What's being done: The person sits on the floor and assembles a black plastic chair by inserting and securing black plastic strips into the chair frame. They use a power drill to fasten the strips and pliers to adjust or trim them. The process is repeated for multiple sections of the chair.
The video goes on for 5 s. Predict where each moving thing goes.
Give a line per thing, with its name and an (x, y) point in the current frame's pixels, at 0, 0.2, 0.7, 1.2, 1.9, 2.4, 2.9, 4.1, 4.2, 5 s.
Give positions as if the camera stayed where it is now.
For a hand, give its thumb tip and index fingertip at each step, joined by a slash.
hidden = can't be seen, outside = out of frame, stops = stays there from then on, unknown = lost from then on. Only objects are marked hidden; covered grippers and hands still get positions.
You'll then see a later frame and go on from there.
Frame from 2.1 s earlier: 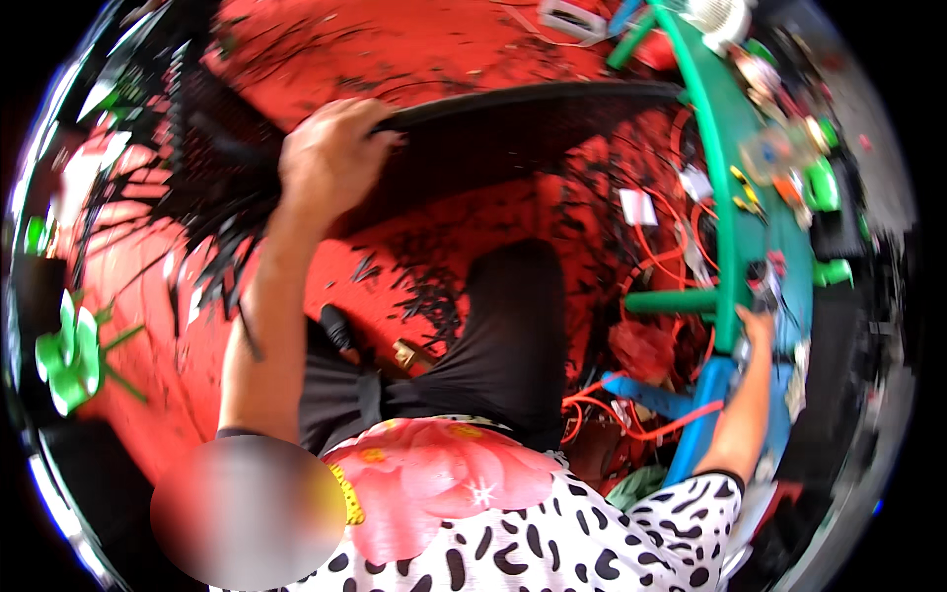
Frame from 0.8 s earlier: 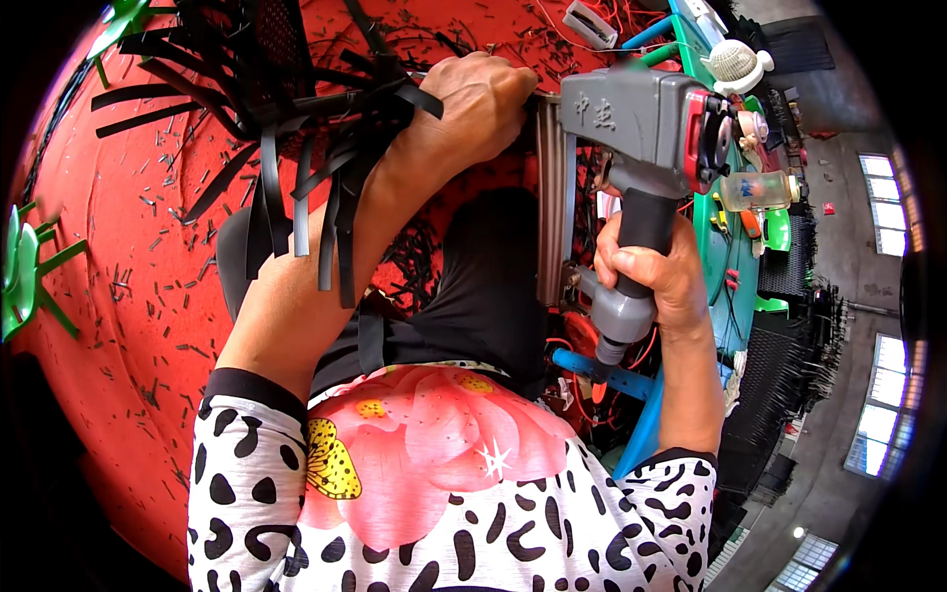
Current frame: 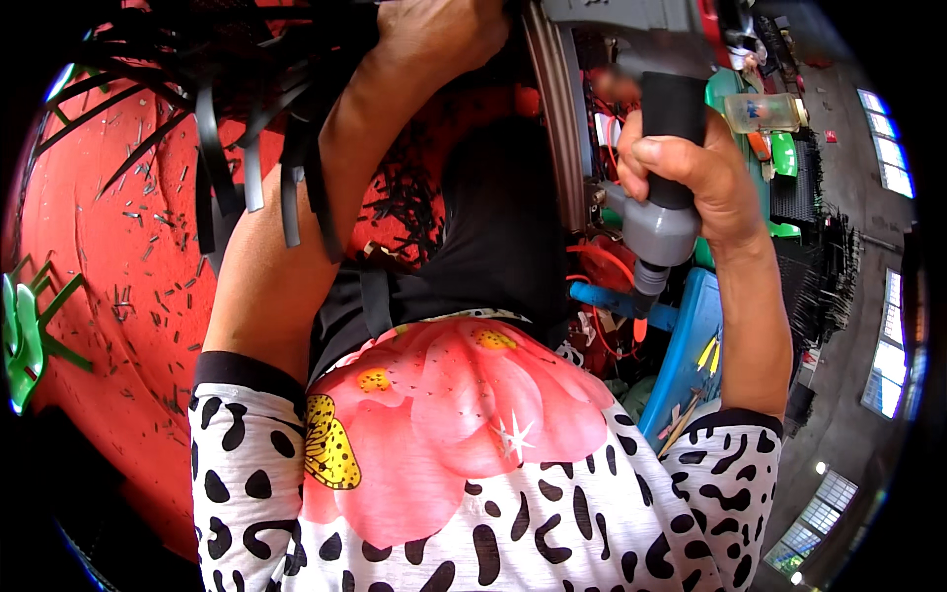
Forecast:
black woven plastic chair: (340, 52) (368, 37) (430, 58) (409, 30) (382, 36) (359, 44) (369, 43) (337, 74) (337, 75) (330, 155)
gray pneumatic staple gun: (651, 96) (696, 107) (731, 229) (740, 225) stops
yellow-handled cutting pliers: (709, 355) (709, 355) (709, 355) (709, 355) (778, 298) (591, 32) (700, 92) hidden hidden (715, 355)
black plastic weaving strip: hidden hidden hidden hidden hidden hidden hidden (453, 28) (459, 21) (532, 133)
left hand: (493, 11)/(487, 3) (495, 11)/outside (424, 35)/(429, 8) outside outside (437, 15)/outside (435, 9)/outside (443, 29)/(449, 14) (440, 29)/(449, 16) (479, 176)/(487, 131)
right hand: (644, 143)/(624, 127) (689, 153)/(672, 146) (709, 234)/(725, 232) (736, 286)/(755, 292) (763, 298)/(764, 293) (603, 87)/(604, 23) (682, 124)/(697, 90) (452, 39)/(458, 13) (452, 38)/(461, 2) (566, 110)/(544, 155)

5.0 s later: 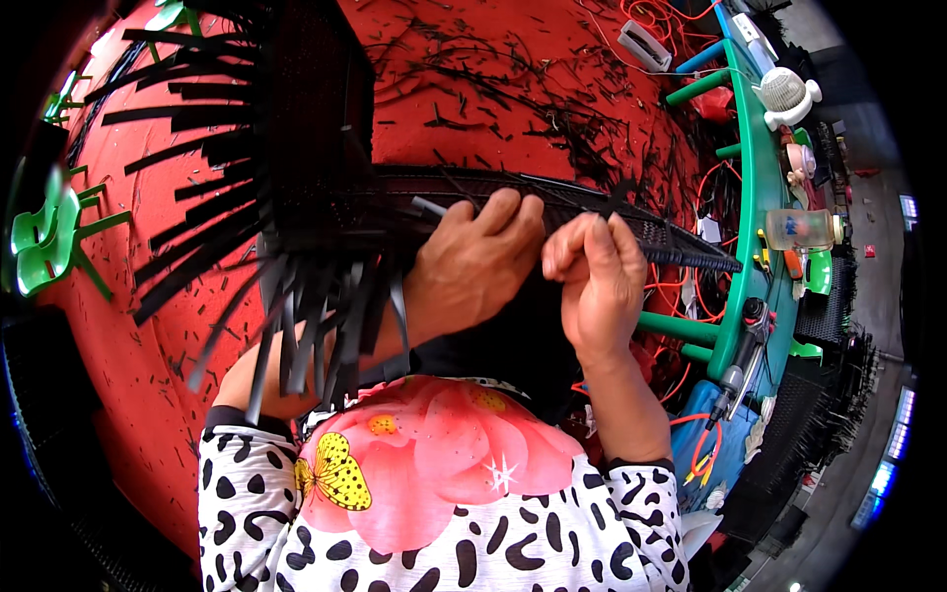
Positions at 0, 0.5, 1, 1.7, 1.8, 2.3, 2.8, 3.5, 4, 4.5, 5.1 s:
black woven plastic chair: (400, 207) (413, 203) (417, 205) (432, 184) (436, 181) (455, 162) (456, 156) (456, 137) (455, 128) (445, 147) (445, 142)
black plastic weaving strip: (570, 234) (586, 281) (574, 316) (547, 137) (537, 134) (534, 143) (537, 132) (539, 112) (535, 113) (559, 149) (581, 184)
left hand: (520, 259)/(535, 222) (524, 282)/(538, 241) (524, 269)/(533, 241) (512, 224)/(523, 196) (515, 220)/(527, 190) (519, 202)/(551, 170) (518, 179)/(547, 160) (497, 161)/(552, 132) (506, 155)/(552, 133) (507, 164)/(546, 137) (513, 164)/(546, 136)
right hand: (601, 219)/(576, 254) (583, 293)/(568, 319) (583, 332)/(567, 349) (529, 90)/(541, 110) (517, 93)/(533, 106) (502, 112)/(518, 119) (544, 128)/(524, 113) (539, 119)/(518, 119) (532, 129)/(512, 132) (558, 156)/(563, 129) (591, 189)/(593, 185)

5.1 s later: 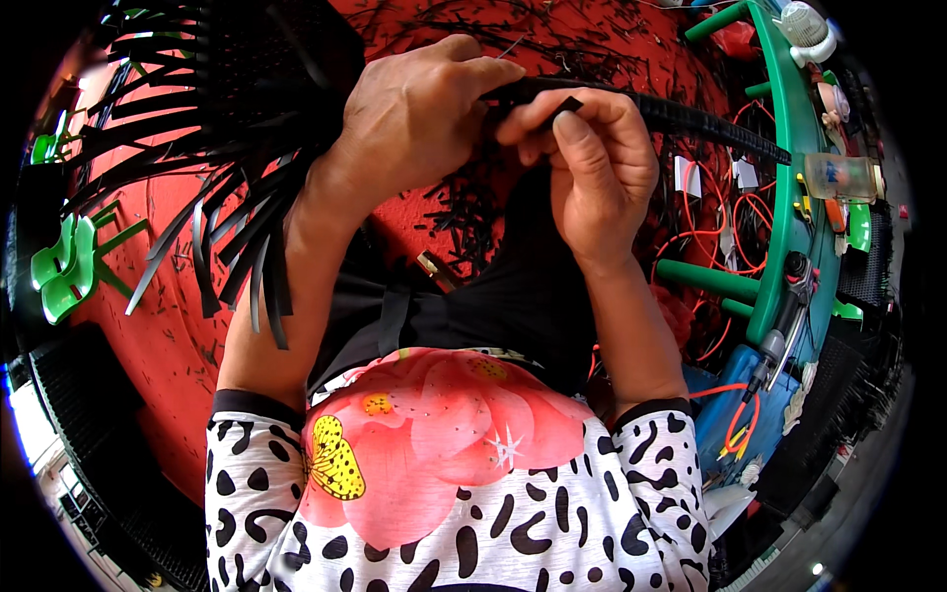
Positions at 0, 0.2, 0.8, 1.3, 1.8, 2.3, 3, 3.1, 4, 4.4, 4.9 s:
black woven plastic chair: (392, 96) (390, 112) (390, 134) (395, 106) (396, 87) (410, 75) (418, 67) (419, 68) (421, 58) (414, 77) (421, 58)
black plastic weaving strip: (550, 115) (564, 140) (535, 71) (521, 51) (518, 42) (516, 34) (513, 27) (510, 25) hidden hidden hidden
left hand: (480, 105)/(513, 67) (475, 124)/(510, 82) (514, 135)/(501, 106) (514, 104)/(505, 78) (512, 83)/(489, 69) (516, 69)/(506, 14) (511, 71)/outside (511, 71)/outside (521, 58)/(529, 31) (513, 68)/(521, 43) (503, 60)/(520, 35)
right hand: (566, 120)/(568, 114) (580, 141)/(576, 139) (528, 38)/(529, 43) (505, 1)/(513, 12) outside outside outside/(504, 0) outside outside (551, 45)/(545, 44) (586, 6)/(588, 7)

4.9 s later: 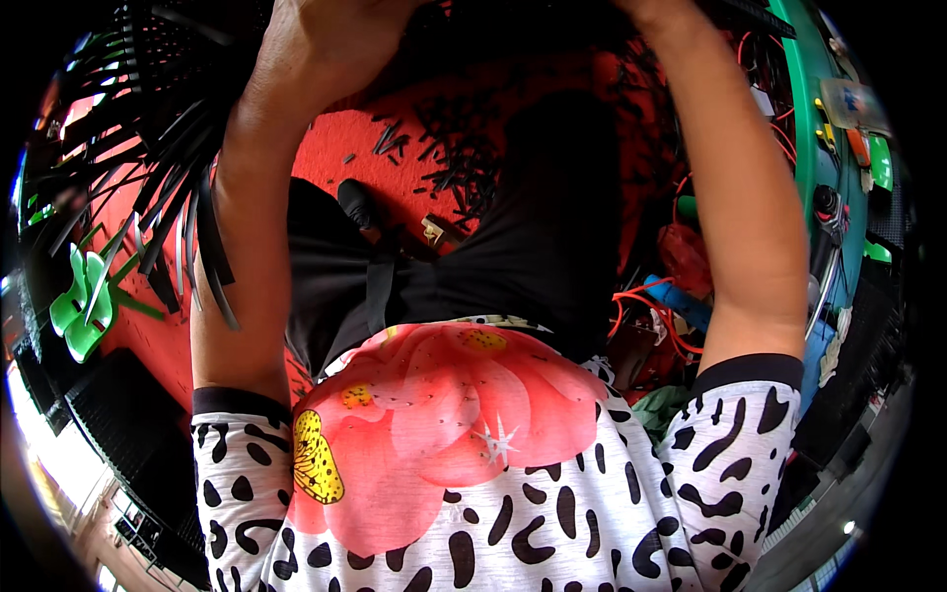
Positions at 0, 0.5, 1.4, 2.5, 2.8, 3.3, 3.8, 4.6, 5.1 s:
black woven plastic chair: (318, 30) (398, 24) (391, 14) (303, 41) (305, 41) (302, 39) (309, 37) (409, 26) (401, 25)
gray pneumatic staple gun: (827, 229) (827, 229) (818, 219) outside outside outside (732, 24) (818, 249) (819, 243)
left hand: (410, 1)/outside outside outside outside outside outside outside outside outside
right hand: outside (675, 234)/(679, 227) (788, 215)/(798, 232) (630, 156)/(639, 149) (610, 140)/(621, 144) (616, 91)/(633, 111) (747, 154)/(730, 136) (802, 241)/(820, 243) (772, 406)/(774, 415)

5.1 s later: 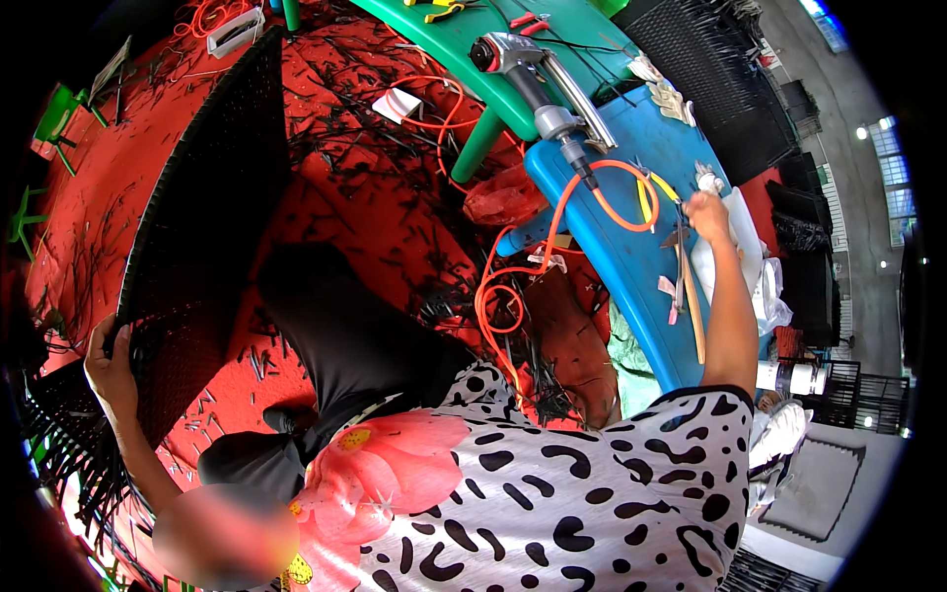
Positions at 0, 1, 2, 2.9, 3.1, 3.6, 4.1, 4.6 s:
black woven plastic chair: (166, 318) (133, 363) (121, 359) (123, 362) (126, 365) (135, 375) (137, 377) (142, 382)
long flat metal blade tool: (679, 274) (229, 299) (203, 352) (208, 350) (207, 347) (219, 342) (226, 354) (230, 347)
left hand: (120, 329)/(116, 316) (131, 312)/(118, 296) (127, 311)/(116, 297) (130, 313)/(119, 297) (134, 314)/(123, 300) (147, 321)/(133, 307) (149, 323)/(134, 308) (155, 329)/(140, 311)
right hand: (681, 203)/(691, 205) (222, 271)/(228, 271) (160, 327)/(153, 332) (166, 326)/(162, 330) (171, 328)/(167, 327) (191, 323)/(185, 321) (183, 332)/(177, 334) (177, 328)/(173, 337)

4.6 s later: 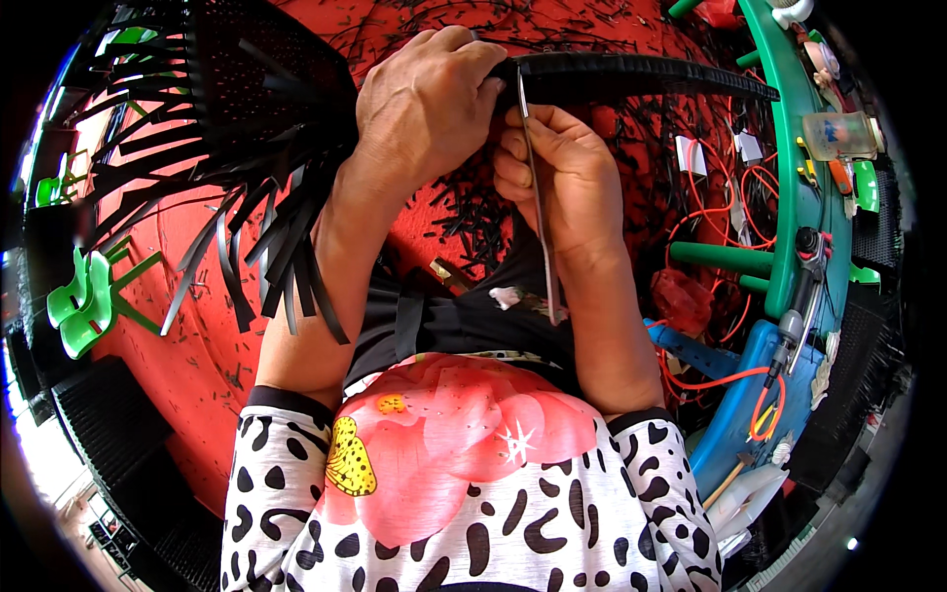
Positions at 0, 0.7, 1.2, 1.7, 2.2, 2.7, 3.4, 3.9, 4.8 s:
black woven plastic chair: (392, 89) (392, 93) (395, 80) (424, 76) (486, 79) (453, 74) (403, 82) (380, 89) (394, 99)
yellow-handled cutting pliers: (764, 419) (764, 419) (764, 419) (764, 419) (764, 417) (765, 415) (820, 229) (566, 45) (803, 383)
long flat metal blade tool: (539, 192) (545, 226) (560, 235) (558, 234) (759, 390) (712, 468) hidden hidden hidden
left hand: (487, 78)/(498, 47) (492, 86)/(503, 54) (495, 71)/(497, 40) (512, 64)/(504, 34) (476, 55)/(479, 25) (425, 35)/(427, 1) (460, 48)/outside (465, 55)/outside (466, 32)/outside
right hand: (527, 114)/(508, 112) (516, 150)/(499, 153) (561, 177)/(543, 178) (558, 179)/(541, 175) (779, 362)/(775, 366) (760, 416)/(782, 419) (787, 212)/(807, 177) (584, 75)/(590, 17) (791, 371)/(802, 377)

